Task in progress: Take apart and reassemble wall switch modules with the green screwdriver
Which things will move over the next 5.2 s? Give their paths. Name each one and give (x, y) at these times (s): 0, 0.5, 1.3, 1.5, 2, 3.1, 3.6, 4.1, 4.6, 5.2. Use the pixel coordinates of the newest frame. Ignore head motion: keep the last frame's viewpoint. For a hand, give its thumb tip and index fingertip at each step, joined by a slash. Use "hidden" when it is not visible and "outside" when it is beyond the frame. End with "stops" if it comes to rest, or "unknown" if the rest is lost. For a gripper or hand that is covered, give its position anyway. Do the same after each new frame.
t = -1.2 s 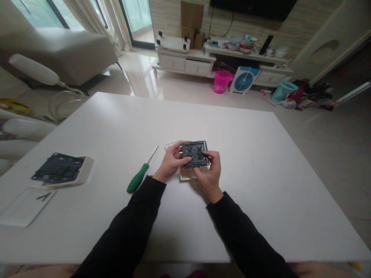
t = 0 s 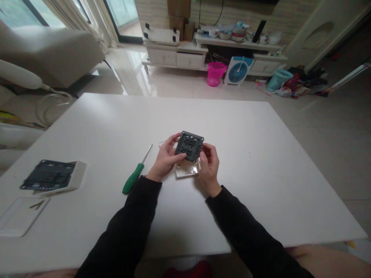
black switch module: (189, 146) (211, 135) (216, 134) (214, 137) (201, 152) (197, 158) (196, 158) (193, 157) (194, 161) (194, 161)
white switch back box: (187, 167) (187, 167) (186, 186) (191, 181) (191, 164) (185, 162) (185, 163) (193, 171) (195, 174) (195, 174)
left hand: (188, 155)/(181, 135) (177, 145)/(173, 140) (192, 172)/(192, 163) (191, 169)/(192, 164) (184, 162)/(189, 140) (197, 174)/(193, 147) (197, 172)/(191, 147) (194, 170)/(187, 148) (194, 178)/(194, 144) (192, 173)/(195, 146)
right hand: (199, 151)/(200, 146) (215, 141)/(218, 139) (220, 139)/(221, 139) (220, 138)/(220, 139) (206, 142)/(208, 144) (204, 144)/(210, 143) (205, 143)/(209, 143) (199, 147)/(205, 144) (198, 149)/(202, 146) (199, 150)/(199, 151)

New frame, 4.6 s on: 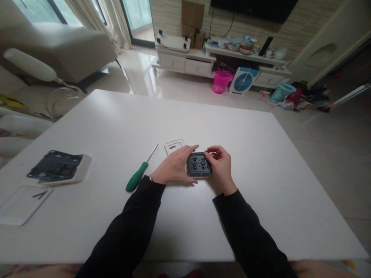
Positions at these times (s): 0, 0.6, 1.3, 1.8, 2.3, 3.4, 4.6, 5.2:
green screwdriver: (140, 172) (140, 172) (140, 172) (140, 172) (140, 172) (155, 168) (220, 143) (219, 143)
left hand: (197, 182)/(200, 148) (195, 176)/(200, 150) (197, 176)/(203, 151) (199, 177)/(202, 152) (202, 178)/(203, 153) (158, 138)/(161, 141) (170, 148)/(172, 147) (170, 146)/(171, 147)
right hand: (204, 152)/(207, 151) (204, 154)/(204, 155) (200, 154)/(201, 154) (207, 150)/(205, 152) (206, 151)/(205, 153) (209, 150)/(207, 153) (225, 144)/(225, 144) (224, 144)/(224, 144)

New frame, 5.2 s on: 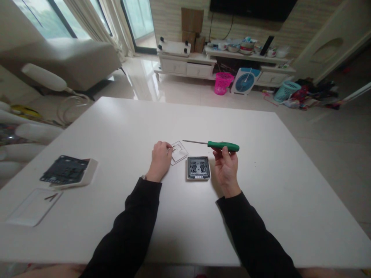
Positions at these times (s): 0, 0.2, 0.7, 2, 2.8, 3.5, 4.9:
green screwdriver: (218, 145) (219, 146) (219, 146) (218, 151) (175, 129) (183, 130) (190, 136)
small dark screw: (173, 147) (176, 143) (181, 144) hidden (191, 157) hidden hidden
left hand: (171, 149)/(172, 150) (177, 145)/(178, 143) (182, 144)/(177, 144) (196, 157)/(199, 155) (190, 148)/(189, 150) (198, 149)/(197, 150) (200, 156)/(199, 157)
right hand: (224, 146)/(224, 145) (226, 145)/(225, 146) (226, 145)/(226, 147) (218, 149)/(221, 151) (211, 151)/(210, 150) (195, 182)/(194, 158) (194, 182)/(193, 159)

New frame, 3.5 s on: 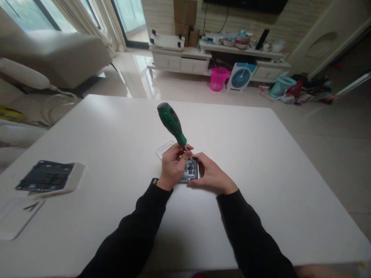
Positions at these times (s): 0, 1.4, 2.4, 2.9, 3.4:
green screwdriver: (174, 129) (183, 136) (193, 139) stops
left hand: (191, 150)/(191, 150) (194, 156)/(194, 158) (196, 161)/(196, 164) (196, 160)/(196, 162) (194, 159)/(196, 159)

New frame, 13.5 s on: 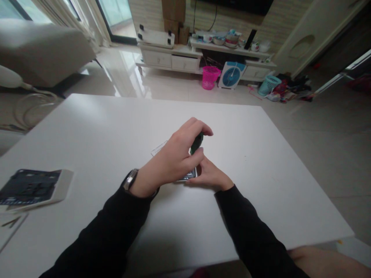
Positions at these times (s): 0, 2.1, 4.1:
left hand: (200, 146)/(213, 139) (210, 150)/(217, 138) (203, 145)/(218, 131)

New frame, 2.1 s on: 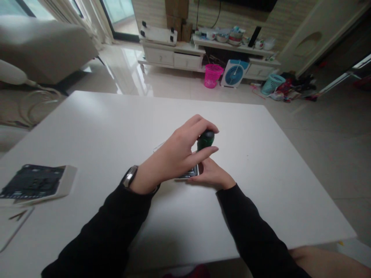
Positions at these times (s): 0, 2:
left hand: (213, 148)/(221, 136) (206, 143)/(222, 129)

